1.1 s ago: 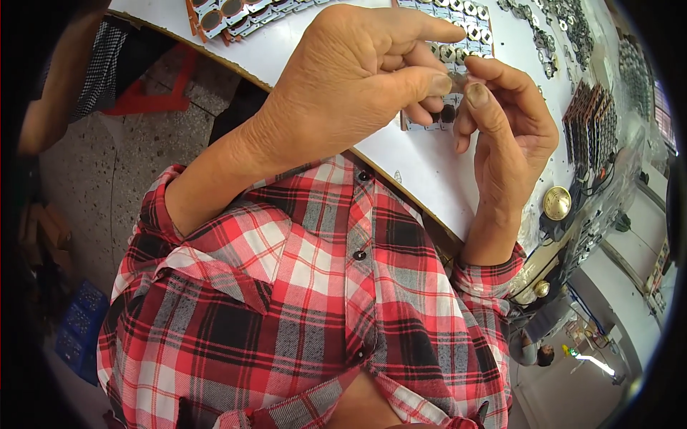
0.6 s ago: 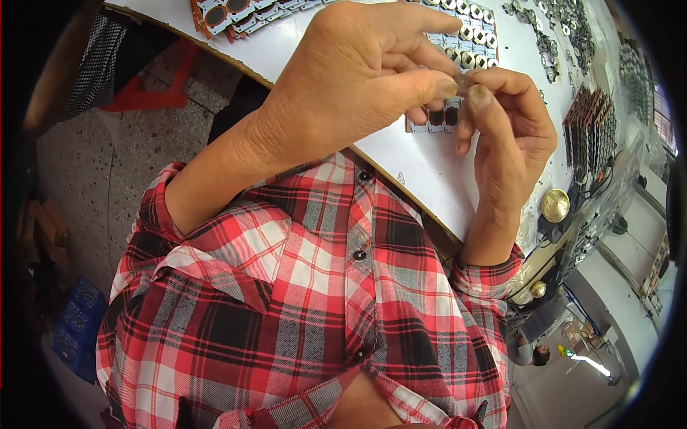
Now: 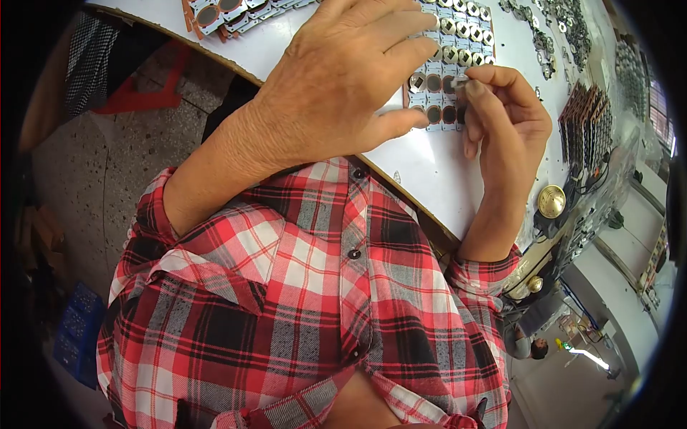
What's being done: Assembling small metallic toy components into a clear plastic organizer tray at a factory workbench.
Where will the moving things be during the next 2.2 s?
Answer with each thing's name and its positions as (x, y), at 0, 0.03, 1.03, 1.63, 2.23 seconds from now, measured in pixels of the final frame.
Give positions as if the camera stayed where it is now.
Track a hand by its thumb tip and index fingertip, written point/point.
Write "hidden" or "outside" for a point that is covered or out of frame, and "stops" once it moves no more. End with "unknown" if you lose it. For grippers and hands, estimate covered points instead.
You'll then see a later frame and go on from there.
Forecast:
small round silver metal component: (459, 82) (456, 83) (434, 84) stops
small round silver metal component: hidden hidden (532, 101) (532, 103) (519, 88)
left hand: (424, 101)/(446, 33) (428, 115)/(448, 32) (406, 69)/(433, 30) (385, 116)/(429, 47) (392, 122)/(441, 50)
right hand: (475, 81)/(467, 67) (471, 81)/(464, 67) (448, 88)/(447, 81) (536, 108)/(538, 96) (526, 92)/(523, 65)

